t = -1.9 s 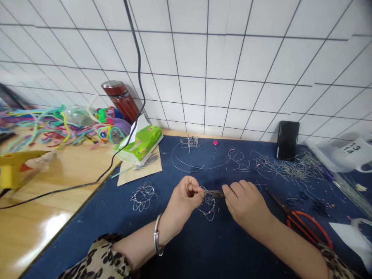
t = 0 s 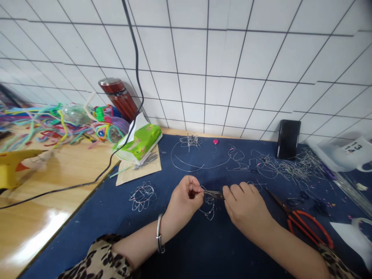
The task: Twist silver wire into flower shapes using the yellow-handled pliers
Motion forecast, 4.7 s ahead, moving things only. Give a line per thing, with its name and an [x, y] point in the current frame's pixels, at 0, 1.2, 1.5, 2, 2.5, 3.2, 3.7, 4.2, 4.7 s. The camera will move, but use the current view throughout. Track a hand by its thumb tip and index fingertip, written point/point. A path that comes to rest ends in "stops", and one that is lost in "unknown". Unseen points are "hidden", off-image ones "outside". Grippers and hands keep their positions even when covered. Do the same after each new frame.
right hand: [230, 198]/[224, 189] [225, 198]/[224, 192] [226, 198]/[224, 192] [225, 197]/[223, 195] [224, 198]/[224, 199] [225, 198]/[225, 197] [224, 200]/[223, 195] [225, 199]/[224, 197] [226, 198]/[226, 198]

